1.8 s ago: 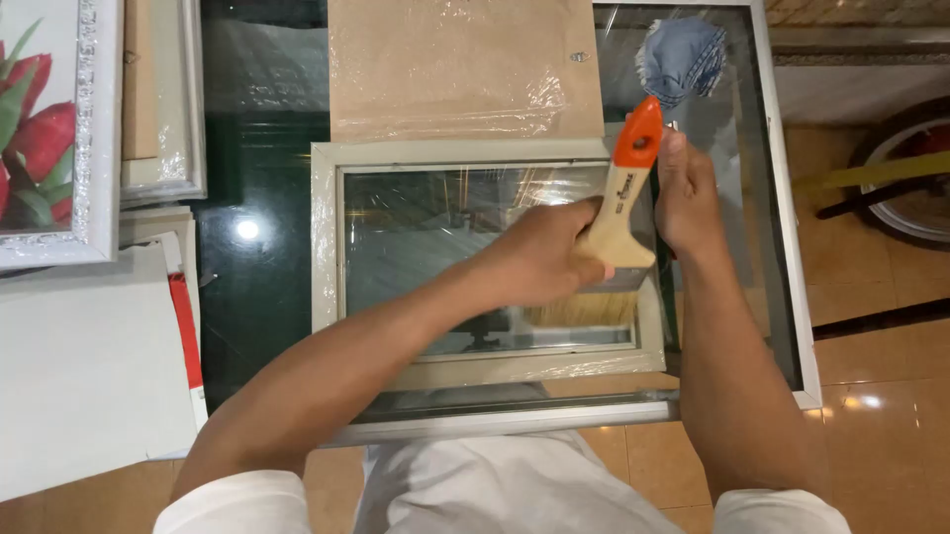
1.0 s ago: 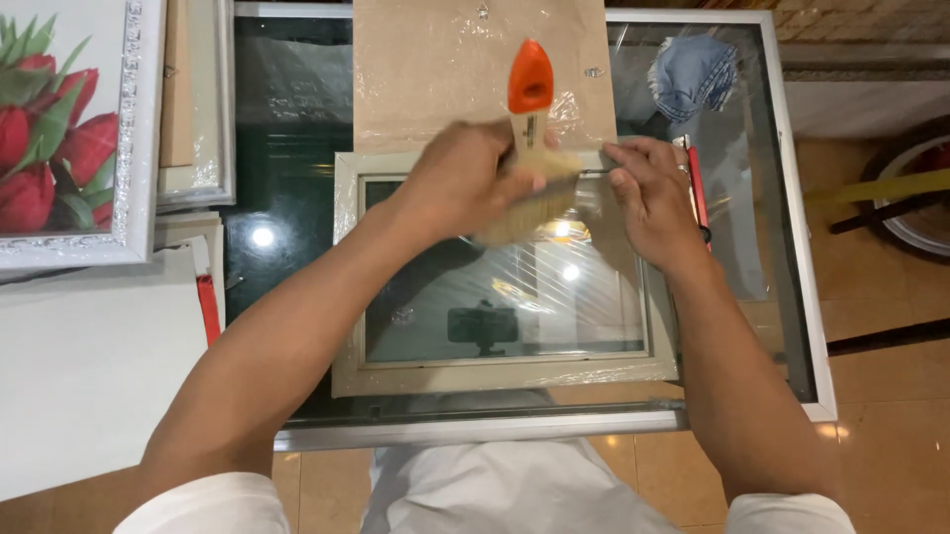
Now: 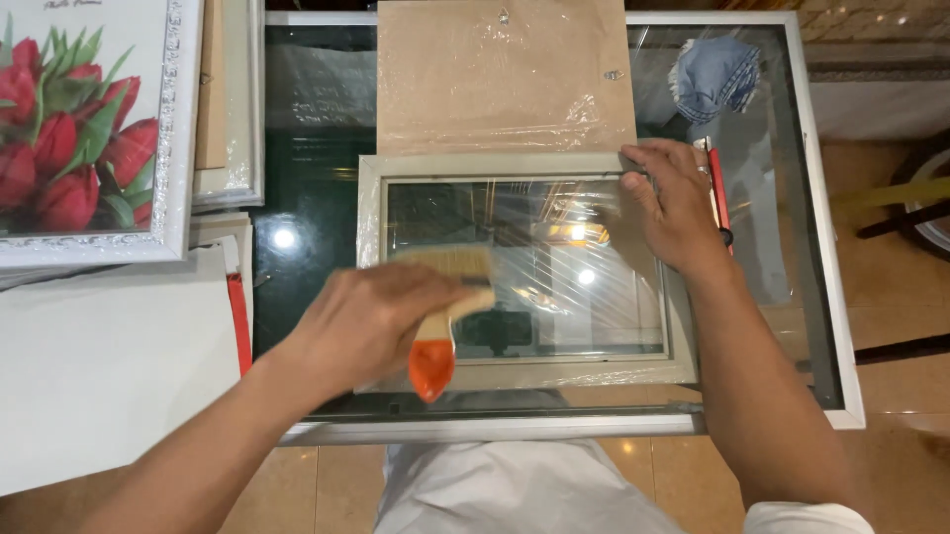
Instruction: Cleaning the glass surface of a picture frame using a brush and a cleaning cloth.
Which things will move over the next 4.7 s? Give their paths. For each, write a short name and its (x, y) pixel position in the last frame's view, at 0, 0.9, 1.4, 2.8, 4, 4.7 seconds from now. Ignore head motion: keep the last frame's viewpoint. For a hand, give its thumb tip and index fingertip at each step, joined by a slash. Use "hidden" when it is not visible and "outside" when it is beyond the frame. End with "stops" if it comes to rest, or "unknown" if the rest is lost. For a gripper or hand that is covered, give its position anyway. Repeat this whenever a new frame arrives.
wide paintbrush with orange-tipped wooden handle: (441, 309) (555, 183) (333, 204) (554, 315) (422, 398) (580, 422)
left hand: (422, 307)/(464, 291) (576, 196)/(582, 166) (372, 215)/(375, 172) (577, 326)/(581, 293) (389, 439)/(449, 393) (536, 430)/(565, 432)
right hand: (626, 180)/(625, 153) (651, 163)/(623, 140) (649, 160)/(622, 143) (652, 160)/(624, 144) (636, 161)/(626, 147) (634, 165)/(626, 150)

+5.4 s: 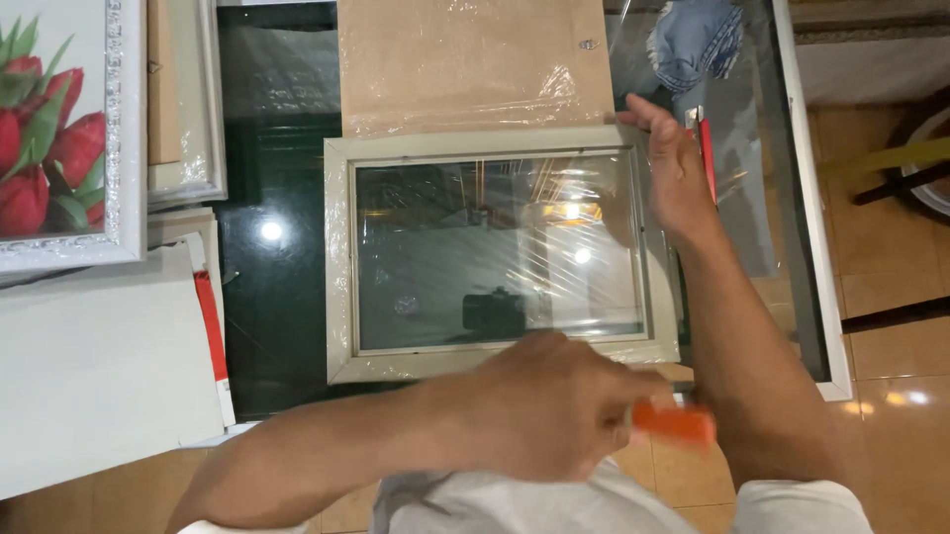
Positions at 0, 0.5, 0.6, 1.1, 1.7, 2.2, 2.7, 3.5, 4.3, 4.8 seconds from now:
wide paintbrush with orange-tipped wooden handle: (631, 412) (605, 96) (584, 107) (206, 174) (667, 162) (734, 164) (527, 177) (361, 301) (613, 236) (651, 277)
left hand: (616, 428)/(648, 417) (621, 122)/(608, 105) (606, 129)/(601, 101) (221, 178)/(213, 155) (341, 138)/(338, 126) (322, 152)/(327, 157) (325, 155)/(330, 159) (358, 154)/(332, 155) (340, 150)/(332, 156) (339, 151)/(335, 153)
right hand: (665, 123)/(629, 105) (684, 115)/(629, 105) (659, 118)/(613, 100) (623, 146)/(628, 118) (645, 181)/(650, 161) (746, 155)/(728, 136) (506, 183)/(503, 154) (351, 320)/(321, 293) (586, 233)/(586, 198) (639, 275)/(633, 256)

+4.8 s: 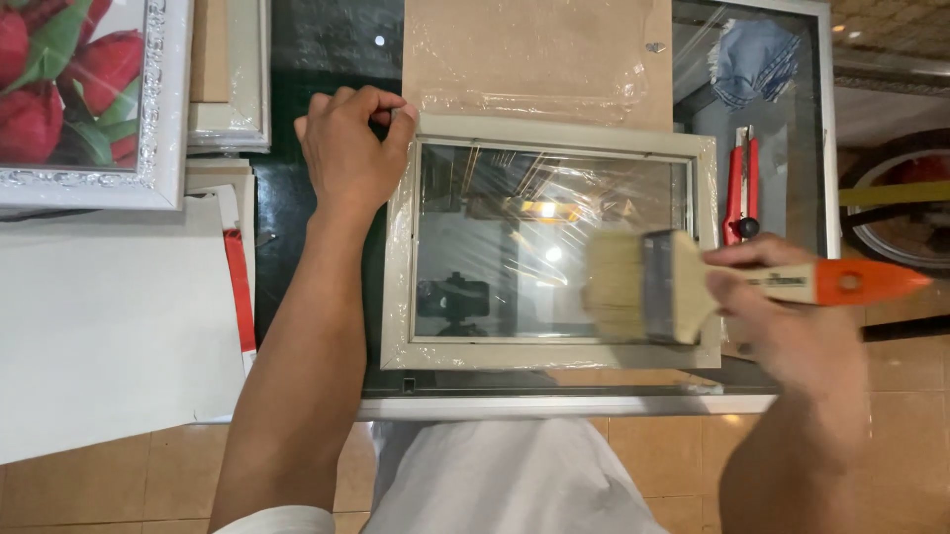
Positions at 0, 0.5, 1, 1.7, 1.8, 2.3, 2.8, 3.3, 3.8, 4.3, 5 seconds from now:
wide paintbrush with orange-tipped wooden handle: (727, 285) (511, 225) (815, 206) (856, 199) (931, 223) (705, 238) (472, 252) (550, 232) (624, 220) (696, 164) (720, 261)
left hand: (407, 112)/(399, 113) (400, 111)/(396, 117) (402, 112)/(398, 120) (408, 108)/(395, 120) (409, 109)/(395, 121) (536, 218)/(542, 139) (477, 294)/(501, 271) (554, 287)/(589, 258) (634, 277)/(651, 244) (704, 212)/(730, 168) (719, 294)/(735, 284)
right hand: (716, 282)/(710, 263) (496, 227)/(492, 203) (818, 192)/(813, 188) (861, 189)/(858, 179) outside (675, 219)/(685, 228) (695, 148)/(696, 120) (702, 148)/(682, 139) (728, 142)/(679, 141) (782, 128)/(706, 109) (842, 134)/(738, 95)

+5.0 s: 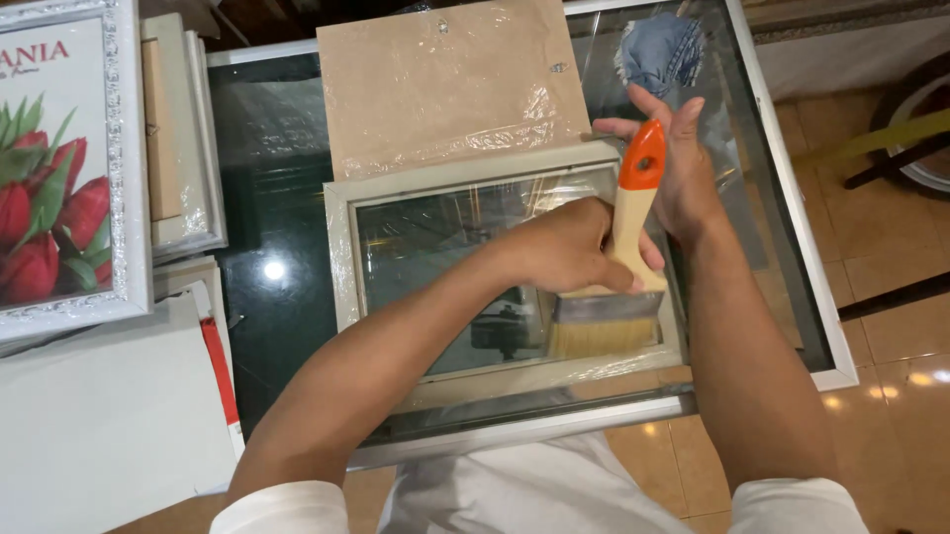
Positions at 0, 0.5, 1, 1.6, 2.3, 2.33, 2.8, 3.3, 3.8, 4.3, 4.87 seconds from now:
wide paintbrush with orange-tipped wooden handle: (622, 255) (546, 144) (304, 204) (564, 226) (440, 295) (482, 299) (330, 342) (370, 234) (459, 291) (491, 302) (533, 273)
left hand: (624, 288)/(646, 274) (564, 150)/(572, 120) (318, 214)/(317, 190) (585, 235)/(583, 230) (475, 308)/(465, 299) (507, 311)/(501, 302) (342, 359)/(340, 308) (388, 245)/(373, 240) (464, 303)/(463, 291) (505, 316)/(496, 299) (547, 275)/(530, 264)
right hand: (705, 109)/(630, 90) (694, 111)/(628, 90) (657, 119)/(623, 97) (659, 120)/(620, 95) (642, 127)/(620, 101) (641, 127)/(620, 101) (630, 132)/(618, 102) (619, 141)/(610, 107) stops

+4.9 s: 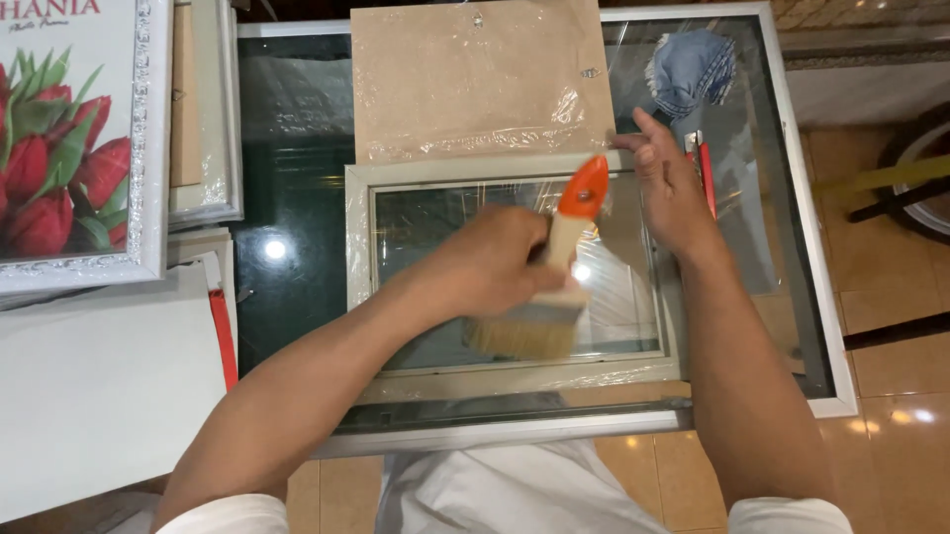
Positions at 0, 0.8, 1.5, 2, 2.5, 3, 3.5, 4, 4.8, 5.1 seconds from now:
wide paintbrush with orange-tipped wooden handle: (551, 271) (590, 123) (275, 245) (480, 219) (394, 434) (460, 300) (547, 278) (647, 214) (465, 327) (693, 303)
left hand: (565, 275)/(548, 263) (621, 119)/(608, 102) (327, 231)/(299, 203) (314, 104)/(310, 104) (371, 164)/(366, 173) (383, 164)/(367, 177) (400, 178)/(371, 173) (401, 178)/(370, 175) (377, 163)/(370, 166) (378, 164)/(372, 167)
right hand: (644, 149)/(635, 112) (727, 120)/(663, 93) (625, 155)/(656, 95) (454, 250)/(435, 211) (403, 476)/(366, 425) (470, 326)/(423, 285) (529, 290)/(503, 267) (626, 233)/(606, 197) (436, 347)/(431, 297) (661, 317)/(646, 271)

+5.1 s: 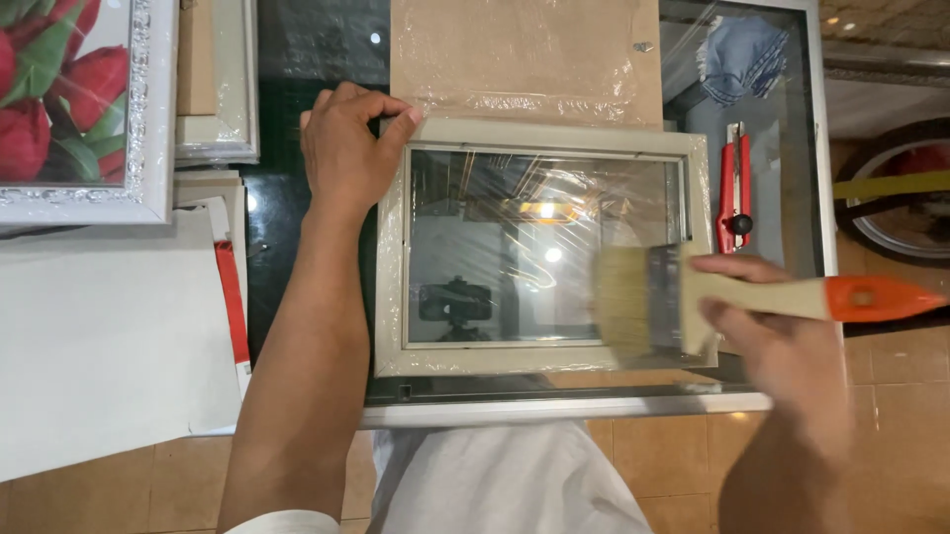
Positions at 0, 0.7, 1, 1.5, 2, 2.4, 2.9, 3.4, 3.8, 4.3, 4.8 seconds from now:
wide paintbrush with orange-tipped wooden handle: (750, 300) (685, 225) (690, 192) (761, 168) (488, 213) (544, 385) (573, 388) (628, 291) (737, 186) (831, 309) (527, 160)
left hand: (414, 116)/(405, 119) (406, 111)/(402, 99) (392, 106)/(390, 95) (397, 105)/(390, 99) (404, 110)/(399, 112) (413, 113)/(398, 128) (423, 123)/(398, 129) (422, 122)/(396, 126) (423, 122)/(395, 128) (398, 114)/(395, 120) (401, 110)/(389, 100)
right hand: (712, 311)/(702, 264) (658, 247)/(650, 202) (650, 212)/(641, 171) (740, 189)/(727, 148) (507, 240)/(453, 185) (543, 417)/(503, 391) (602, 397)/(532, 371) (645, 318)/(603, 274) (717, 204)/(719, 168) (830, 338)/(842, 276) (499, 171)/(504, 128)

